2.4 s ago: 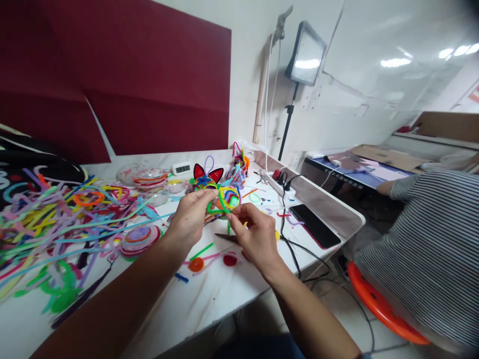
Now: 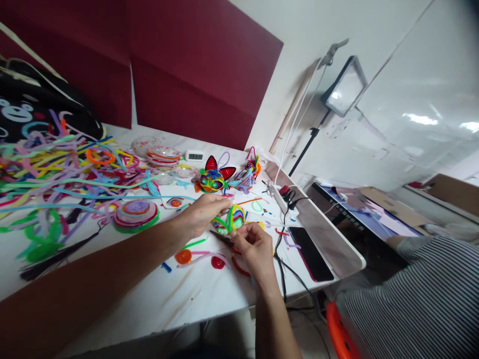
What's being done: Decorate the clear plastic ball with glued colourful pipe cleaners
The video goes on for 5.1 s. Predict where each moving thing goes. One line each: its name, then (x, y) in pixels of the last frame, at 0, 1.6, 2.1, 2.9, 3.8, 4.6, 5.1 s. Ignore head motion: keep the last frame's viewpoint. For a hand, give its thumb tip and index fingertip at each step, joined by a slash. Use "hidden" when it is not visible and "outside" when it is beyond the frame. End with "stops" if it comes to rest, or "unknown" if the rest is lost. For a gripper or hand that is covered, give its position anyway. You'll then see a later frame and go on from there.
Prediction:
clear plastic ball with colourful pipe cleaners: (233, 218) (239, 221) (244, 220) (241, 212) (241, 208) (246, 196) (247, 194)
yellow hot glue gun: (281, 251) (281, 251) (281, 251) (281, 251) (267, 222) (318, 217) (326, 214)
left hand: (236, 204)/(229, 211) (239, 209)/(233, 216) (241, 209)/(238, 215) (239, 199)/(232, 204) (239, 196)/(234, 202) (237, 189)/(236, 196) (237, 189)/(237, 195)

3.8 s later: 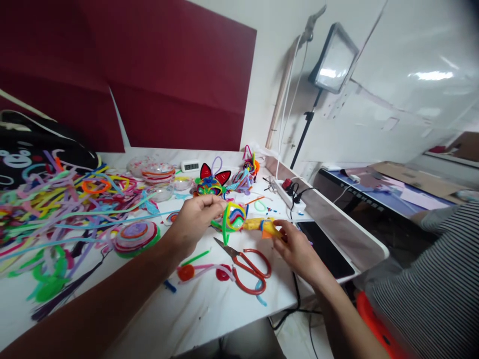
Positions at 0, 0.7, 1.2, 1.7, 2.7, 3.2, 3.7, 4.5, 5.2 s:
clear plastic ball with colourful pipe cleaners: (234, 216) (235, 203) (235, 202) (236, 202) (239, 194) (241, 195) (241, 196) (243, 199) (244, 201)
yellow hot glue gun: (263, 227) (307, 222) (305, 226) (308, 222) (305, 243) (304, 255) (306, 256) (298, 260) (299, 259)
left hand: (228, 205)/(226, 211) (223, 199)/(225, 205) (222, 199)/(224, 205) (224, 198)/(226, 204) (227, 205)/(232, 207) (230, 209)/(235, 207) (230, 210)/(228, 199) stops
right hand: (275, 238)/(272, 225) (311, 232)/(302, 225) (305, 236)/(292, 230) (293, 247)/(295, 240) unknown

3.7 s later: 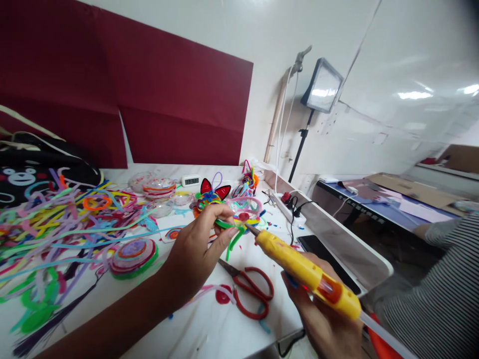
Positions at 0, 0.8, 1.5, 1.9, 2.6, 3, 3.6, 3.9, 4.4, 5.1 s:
yellow hot glue gun: (309, 274) (301, 279) (303, 278) (303, 279) (304, 283) (303, 283) (306, 286) (307, 287) (304, 286) (310, 289)
right hand: (285, 278)/(289, 261) (288, 284)/(285, 267) (292, 286)/(288, 268) (293, 285)/(288, 273) (293, 289)/(289, 274) (292, 289)/(289, 272) (293, 292)/(289, 274) (295, 294)/(293, 277) (292, 286)/(290, 278) (298, 296)/(296, 276)

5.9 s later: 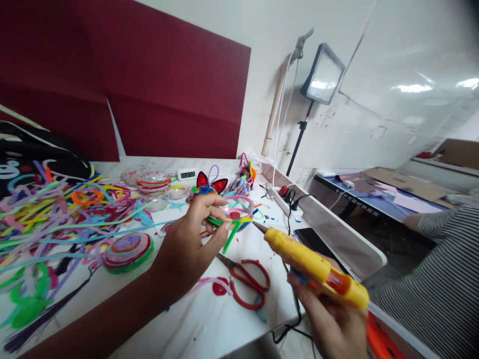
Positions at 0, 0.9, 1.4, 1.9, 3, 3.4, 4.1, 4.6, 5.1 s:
yellow hot glue gun: (317, 268) (286, 253) (272, 258) (264, 265) (265, 279) (266, 281) (269, 283) (261, 283) (268, 285)
left hand: (228, 223)/(224, 204) (226, 211)/(216, 201) stops
right hand: (295, 278)/(296, 263) (273, 268)/(271, 253) (268, 269)/(262, 256) (263, 272)/(261, 255) (268, 288)/(268, 262) (268, 290)/(269, 265) (274, 289)/(270, 266) (269, 289)/(266, 264) (274, 294)/(271, 266)

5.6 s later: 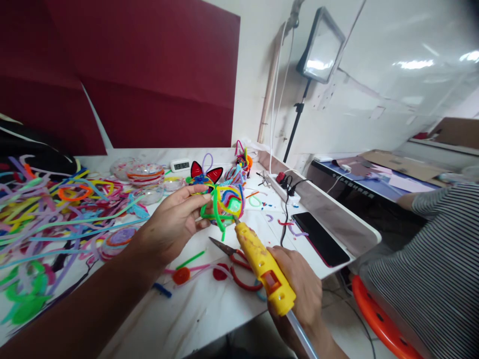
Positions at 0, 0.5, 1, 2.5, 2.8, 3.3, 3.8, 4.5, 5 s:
yellow hot glue gun: (266, 268) (267, 267) (263, 270) (256, 267) (261, 270) (265, 270) (267, 267) (259, 267) (256, 264)
right hand: (271, 277)/(267, 252) (273, 276)/(268, 253) (269, 280)/(266, 253) (262, 275)/(261, 250) (267, 277)/(263, 253) (273, 278)/(265, 254) (275, 271)/(267, 256) (265, 276)/(262, 251) (262, 271)/(260, 249)

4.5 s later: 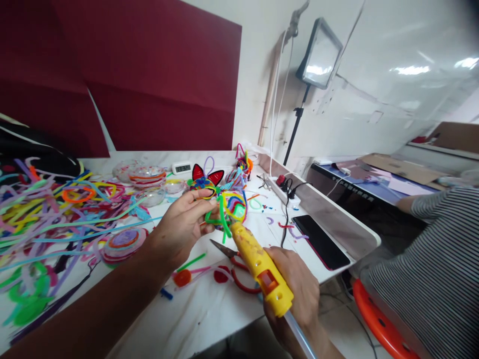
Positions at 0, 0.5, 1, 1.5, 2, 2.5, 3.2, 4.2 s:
yellow hot glue gun: (261, 268) (259, 265) (262, 270) (266, 270) (269, 269) (294, 243) (261, 227) (280, 241)
right hand: (267, 277)/(264, 253) (264, 272)/(262, 251) (265, 279)/(264, 255) (270, 277)/(268, 258) (270, 275)/(268, 255) (281, 257)/(280, 253) (270, 228)/(271, 228) (238, 225)/(239, 230)

